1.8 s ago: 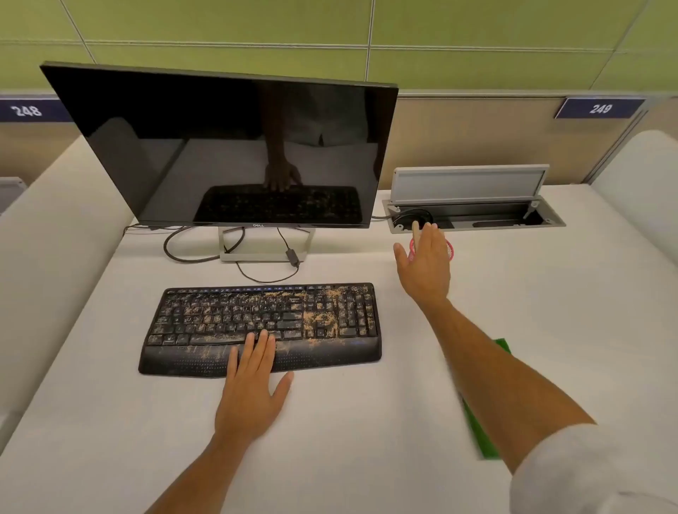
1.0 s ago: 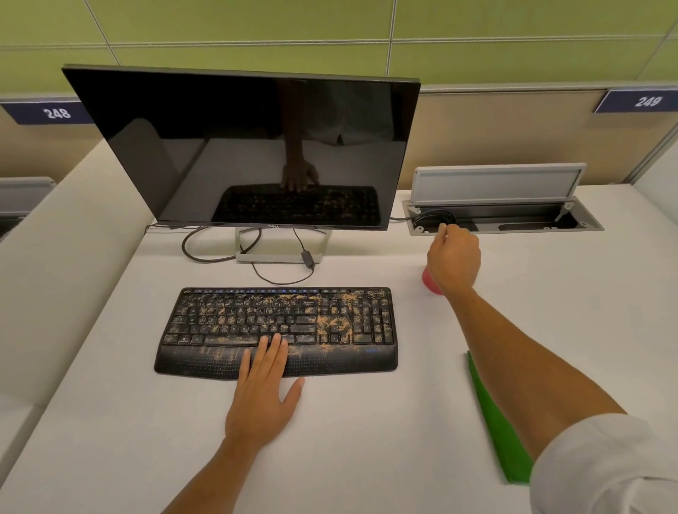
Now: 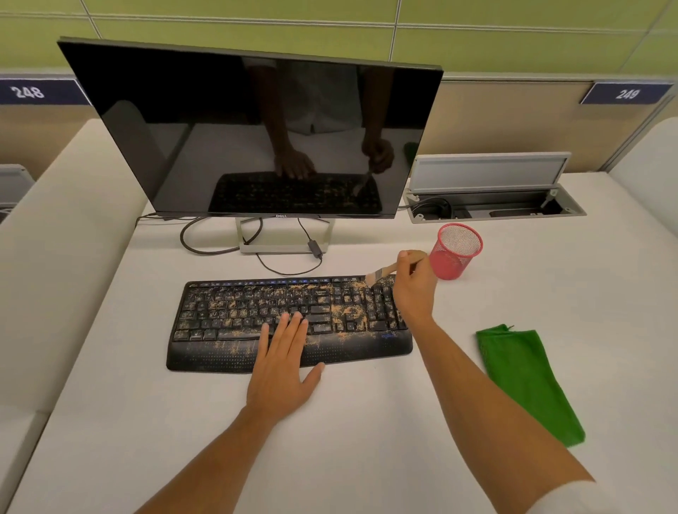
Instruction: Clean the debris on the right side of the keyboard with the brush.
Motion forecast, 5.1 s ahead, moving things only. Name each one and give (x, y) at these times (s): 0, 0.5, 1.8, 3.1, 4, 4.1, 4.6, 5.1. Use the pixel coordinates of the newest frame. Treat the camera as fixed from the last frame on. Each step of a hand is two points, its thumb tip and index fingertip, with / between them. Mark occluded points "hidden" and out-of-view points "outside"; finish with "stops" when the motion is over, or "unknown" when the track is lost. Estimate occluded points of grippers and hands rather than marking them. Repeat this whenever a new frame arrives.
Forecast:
small wooden-handled brush: (394, 268) (383, 275) (420, 264) (429, 270) (427, 263) (421, 259) (391, 265) (414, 259)
right hand: (407, 253)/(402, 261) (386, 271)/(387, 275) (421, 261)/(412, 268) (436, 257)/(426, 276) (439, 251)/(425, 272) (424, 250)/(414, 269) (398, 254)/(388, 274) (419, 252)/(410, 271)

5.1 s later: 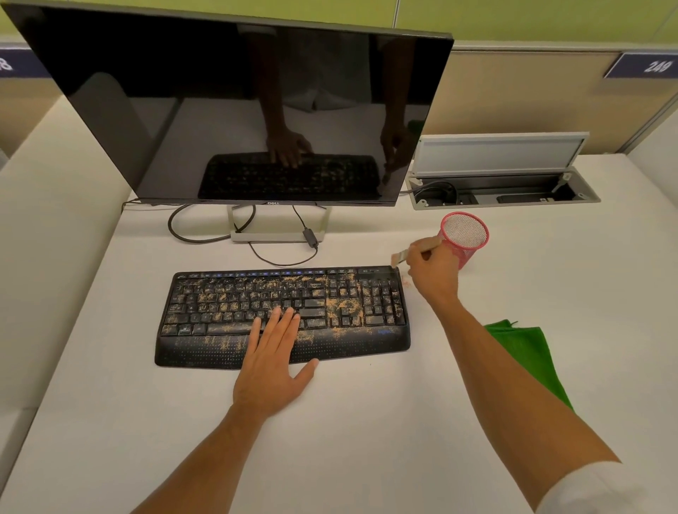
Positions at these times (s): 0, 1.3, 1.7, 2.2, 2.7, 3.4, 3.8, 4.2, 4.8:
small wooden-handled brush: (414, 251) (433, 282) (426, 303) (414, 267) (406, 289) (403, 258) (405, 293) (410, 263) (421, 300)
right hand: (420, 244)/(410, 264) (435, 276)/(426, 289) (429, 297)/(421, 318) (415, 258)/(406, 281) (406, 272)/(409, 301) (405, 248)/(400, 271) (409, 289)/(411, 308) (407, 259)/(405, 275) (418, 298)/(419, 306)

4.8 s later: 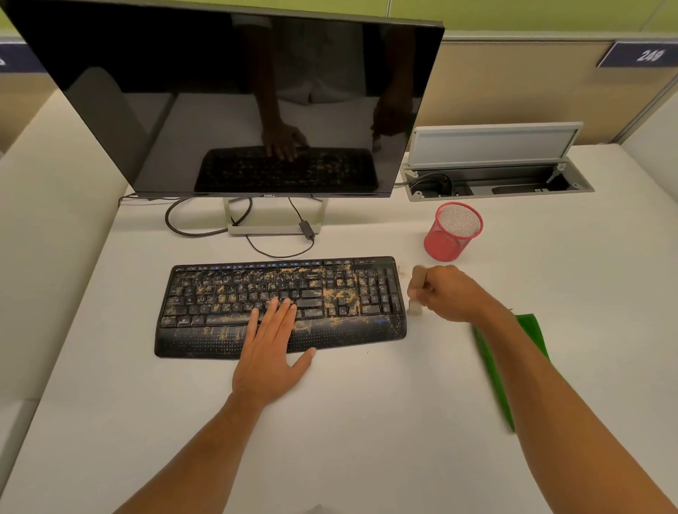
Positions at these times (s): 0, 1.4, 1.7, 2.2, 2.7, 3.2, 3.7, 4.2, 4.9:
small wooden-handled brush: (416, 288) (417, 273) (415, 289) (402, 253) (405, 254) (411, 251) (419, 250) (399, 263) (412, 267)
right hand: (413, 286)/(414, 294) (416, 268)/(412, 283) (416, 268)/(417, 299) (406, 245)/(402, 270) (409, 244)/(398, 266) (412, 247)/(407, 268) (423, 242)/(412, 260) (403, 249)/(401, 280) (415, 254)/(408, 281)

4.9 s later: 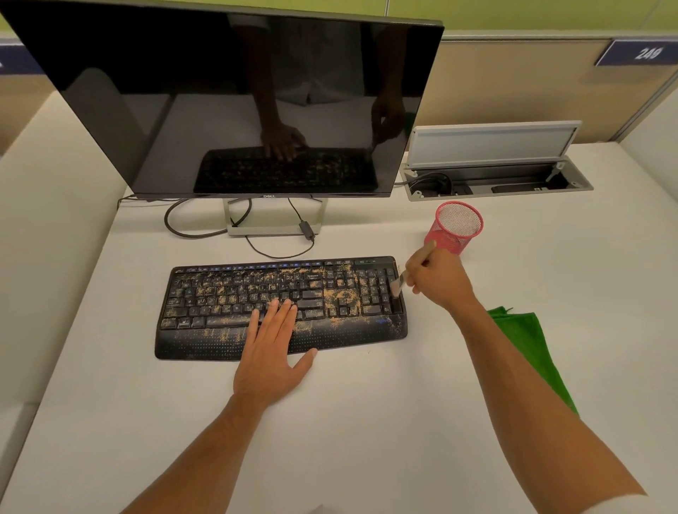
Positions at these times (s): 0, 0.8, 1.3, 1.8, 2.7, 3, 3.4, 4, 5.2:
small wooden-handled brush: (413, 267) (427, 284) (433, 308) (403, 259) (403, 267) (386, 254) (392, 251) (391, 281) (409, 275)
right hand: (416, 253)/(409, 281) (428, 279)/(419, 292) (434, 298)/(425, 310) (403, 254)/(395, 272) (407, 251)/(399, 280) (387, 243)/(385, 271) (393, 239)/(392, 261) (395, 281)/(398, 295) (409, 267)/(405, 286)

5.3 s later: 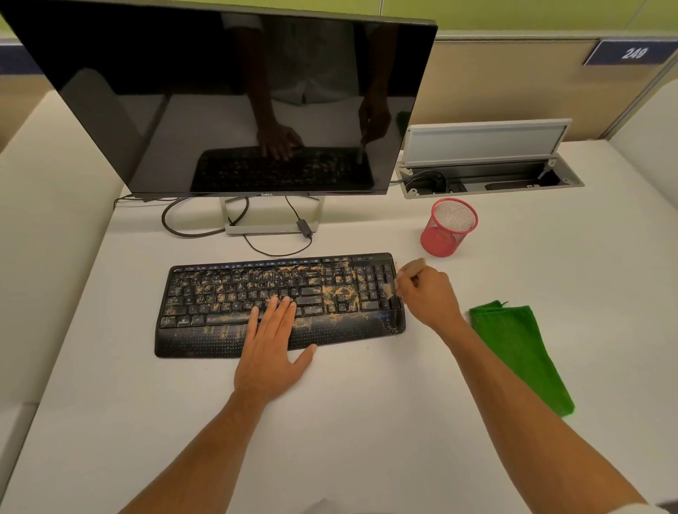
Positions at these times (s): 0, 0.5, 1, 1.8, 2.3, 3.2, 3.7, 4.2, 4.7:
small wooden-handled brush: (404, 277) (403, 275) (382, 256) (403, 250) (385, 254) (385, 263) (383, 248) (387, 276) (373, 249)
right hand: (406, 269)/(402, 291) (407, 261)/(403, 291) (375, 256)/(374, 265) (402, 245)/(404, 256) (386, 240)/(385, 270) (388, 256)/(390, 279) (385, 235)/(380, 268) (386, 264)/(388, 285) (373, 245)/(374, 265)

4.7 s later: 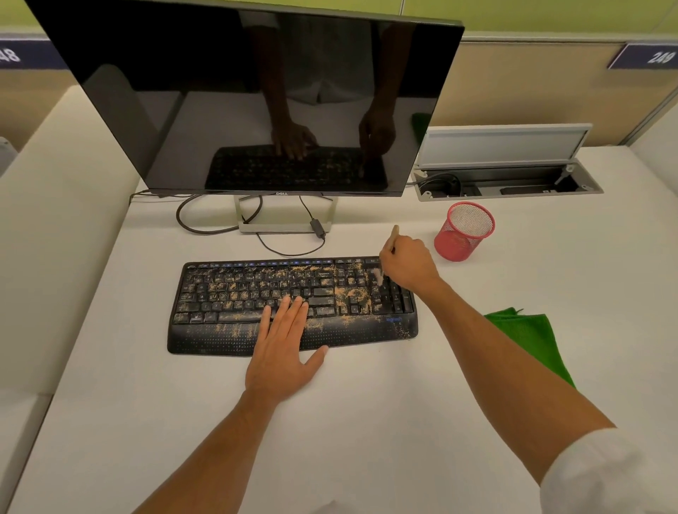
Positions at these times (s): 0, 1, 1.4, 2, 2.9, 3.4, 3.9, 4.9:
small wooden-handled brush: (388, 251) (394, 246) (378, 271) (384, 262) (379, 291) (388, 263) (387, 252) (383, 254)
right hand: (388, 248)/(389, 268) (396, 236)/(392, 261) (376, 264)/(384, 285) (385, 251)/(385, 280) (374, 281)/(381, 298) (390, 262)/(382, 279) (386, 249)/(380, 263) (382, 244)/(381, 263)

